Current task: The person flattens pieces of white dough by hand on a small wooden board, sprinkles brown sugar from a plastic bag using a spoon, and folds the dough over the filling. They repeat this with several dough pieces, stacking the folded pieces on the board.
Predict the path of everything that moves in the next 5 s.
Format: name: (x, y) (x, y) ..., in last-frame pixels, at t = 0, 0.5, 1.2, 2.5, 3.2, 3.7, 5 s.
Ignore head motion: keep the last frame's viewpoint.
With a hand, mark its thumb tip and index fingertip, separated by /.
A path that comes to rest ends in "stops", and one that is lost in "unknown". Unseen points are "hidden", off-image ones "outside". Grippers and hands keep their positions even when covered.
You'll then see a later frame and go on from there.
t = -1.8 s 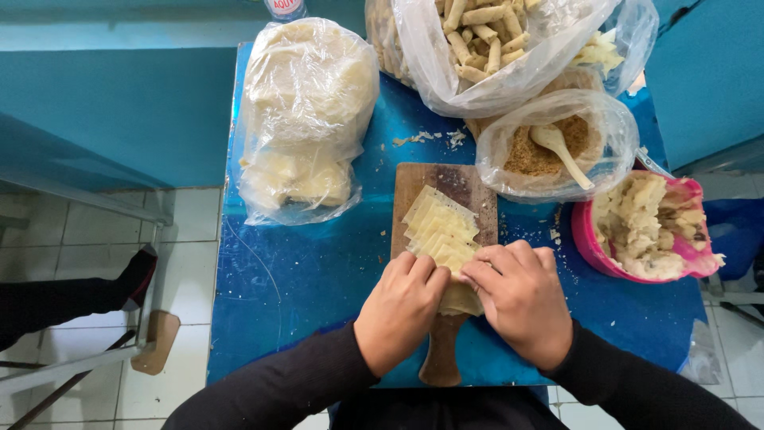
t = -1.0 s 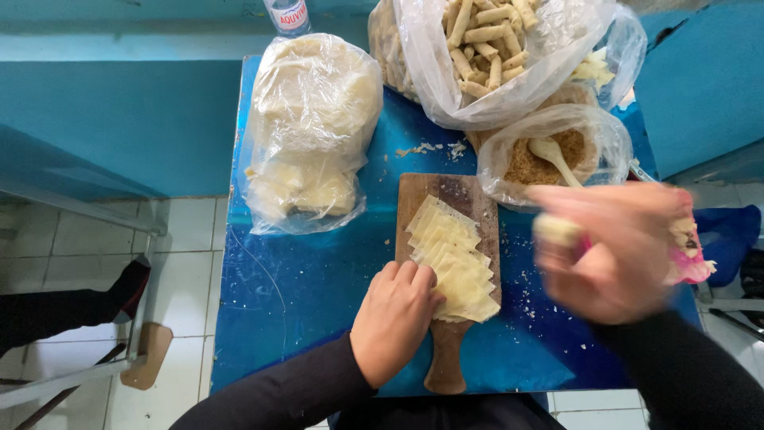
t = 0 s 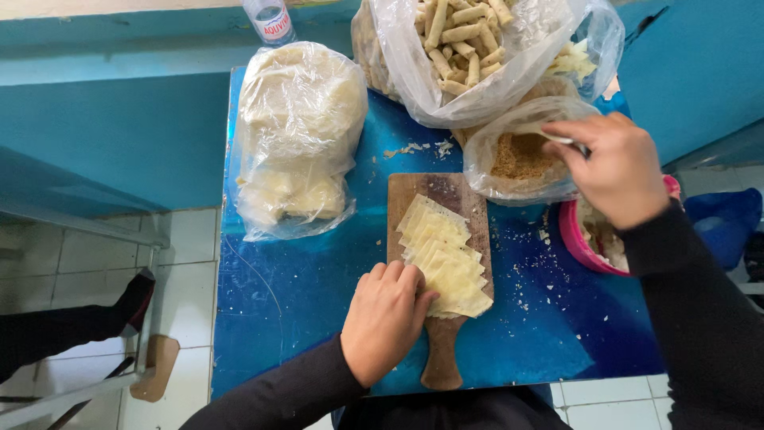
white plastic spoon: (559, 139) (564, 137) (478, 288) (544, 163) stops
left hand: (435, 298)/(418, 293) (434, 299)/(424, 293) (427, 300)/(428, 280) (445, 310)/(459, 292) (450, 320)/(447, 304) (447, 294)/(444, 289) (442, 295)/(447, 286)
right hand: (550, 147)/(549, 134) (591, 118)/(583, 125) (511, 312)/(509, 309) (487, 296)/(483, 284) (472, 311)/(468, 297) (467, 291)/(476, 286) (467, 294)/(462, 282)

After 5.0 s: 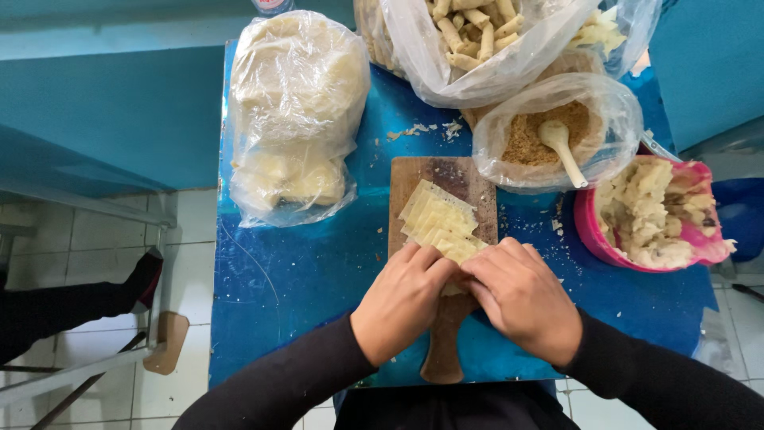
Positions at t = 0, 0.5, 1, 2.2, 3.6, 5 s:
white plastic spoon: (560, 146) (560, 146) (560, 146) (560, 146) (578, 122) (466, 284)
thin pale dough wrapper: (457, 279) (458, 268) (455, 256) hidden hidden hidden
left hand: (444, 287)/(450, 277) (430, 281)/(444, 269) (432, 278)/(442, 260) (438, 269)/(430, 234) (432, 282)/(416, 274) (429, 276)/(431, 263)
right hand: (471, 286)/(465, 273) (472, 274)/(464, 263) (480, 272)/(462, 254) (565, 93)/(575, 79) (593, 107)/(591, 110) (505, 322)/(492, 310)

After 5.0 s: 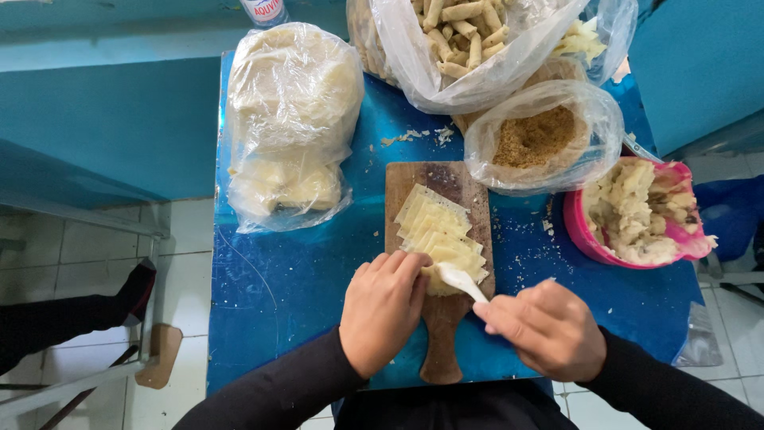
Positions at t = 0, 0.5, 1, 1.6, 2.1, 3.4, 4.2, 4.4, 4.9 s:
white plastic spoon: (462, 283) (539, 148) stops
left hand: (426, 278)/(427, 265) (442, 282)/(443, 266) (444, 279)/(454, 265) (441, 290)/(457, 266) (438, 297)/(449, 275) (437, 279)/(444, 270) (430, 284)/(443, 271) (427, 283)/(438, 269) (430, 274)/(435, 266)
right hand: (501, 321)/(488, 309) (553, 187)/(565, 141) (482, 282)/(487, 276) (468, 285)/(472, 261) (480, 295)/(465, 275) (473, 271)/(452, 257) (467, 273)/(454, 261) (461, 272)/(453, 261) (456, 269)/(452, 257)

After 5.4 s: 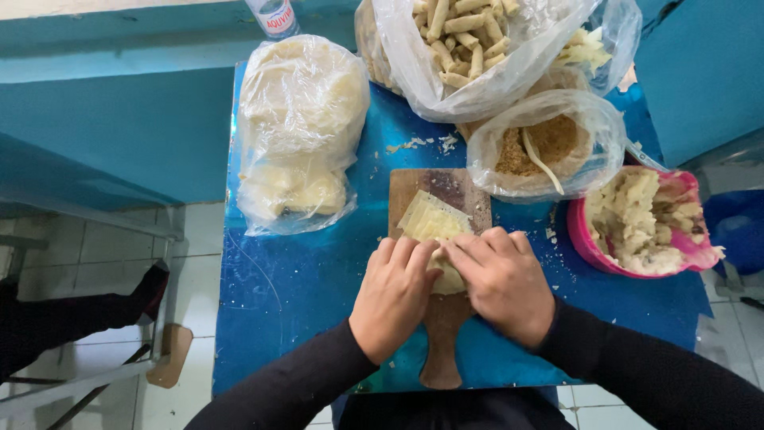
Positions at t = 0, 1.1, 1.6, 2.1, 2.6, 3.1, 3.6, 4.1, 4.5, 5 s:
white plastic spoon: (538, 160) (538, 160) (559, 140) (568, 137) (525, 202) (464, 262) (573, 140) (543, 153) stops
thin pale dough wrapper: hidden (447, 262) (447, 262) (447, 262) (447, 262) (446, 256) (451, 252) (455, 259) (458, 261) (464, 260)
left hand: (436, 276)/(437, 245) (439, 30)/outside (426, 179)/(432, 148) (413, 328)/(427, 228) (408, 326)/(417, 223) (420, 267)/(408, 259) (423, 263)/(419, 258) (443, 264)/(441, 246) (438, 273)/(449, 249) (443, 286)/(458, 255)
right hand: (464, 270)/(444, 243) (540, 184)/(534, 157) (559, 145)/(567, 137) (604, 121)/(591, 128) (576, 182)/(557, 182) (494, 296)/(484, 274) (567, 156)/(567, 137) (479, 265)/(487, 258) (477, 265)/(473, 248) (475, 270)/(470, 247)

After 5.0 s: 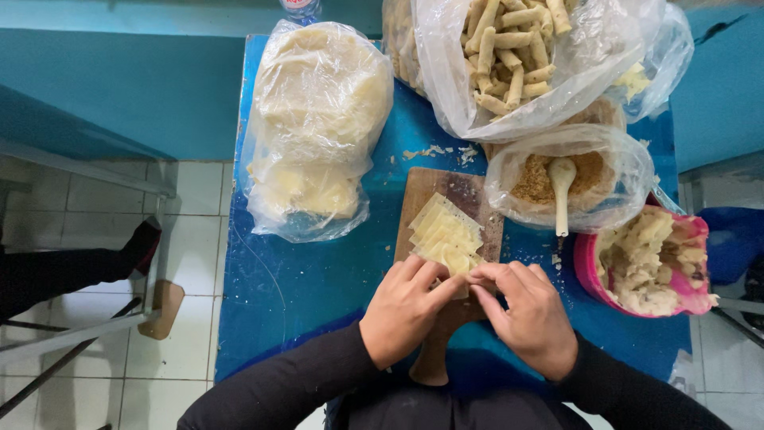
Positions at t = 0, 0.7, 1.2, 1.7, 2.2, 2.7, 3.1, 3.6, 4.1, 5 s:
thin pale dough wrapper: (467, 282) (460, 276) (459, 277) (460, 278) (456, 271) (455, 267) (455, 259) (454, 251) (441, 243) (583, 22)
left hand: (444, 306)/(462, 279) (443, 285)/(449, 277) (444, 278)/(446, 278) (451, 277)/(447, 272) (440, 289)/(446, 274) (435, 275)/(446, 268) (432, 273)/(443, 262) (430, 268)/(441, 252) (434, 263)/(432, 235) (435, 261)/(425, 248)
right hand: (477, 293)/(475, 272) (472, 283)/(471, 276) (467, 293)/(471, 275) (466, 277)/(474, 276) (471, 289)/(462, 267) (470, 275)/(462, 264) (462, 263)/(462, 255) (472, 263)/(458, 246) (469, 255)/(447, 225) (570, 233)/(536, 211)

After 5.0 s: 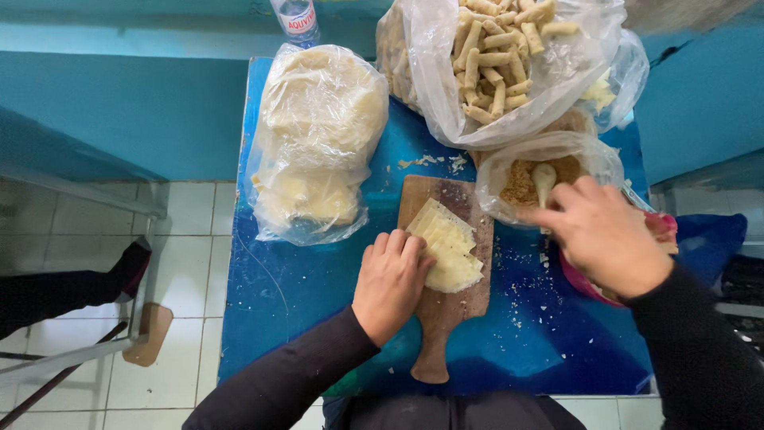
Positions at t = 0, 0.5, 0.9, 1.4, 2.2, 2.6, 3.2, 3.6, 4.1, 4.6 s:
white plastic spoon: (544, 184) (582, 169) (577, 170) (514, 235) (502, 248) (550, 193) stops
left hand: (431, 263)/(422, 250) (428, 255)/(420, 250) (430, 266)/(418, 257) (430, 274)/(417, 267) (432, 273)/(430, 260) (442, 273)/(440, 260) (438, 281)/(446, 261) (430, 290)/(444, 275) (443, 280)/(443, 272) (441, 271)/(434, 266)
right hand: (555, 233)/(523, 213) (579, 165)/(578, 156) (612, 157)/(596, 160) (562, 223)/(545, 224) (543, 253)/(529, 246) (543, 228)/(576, 180) (472, 286)/(476, 279) (469, 286)/(465, 271) (463, 276)/(463, 267) (458, 268)/(467, 265)

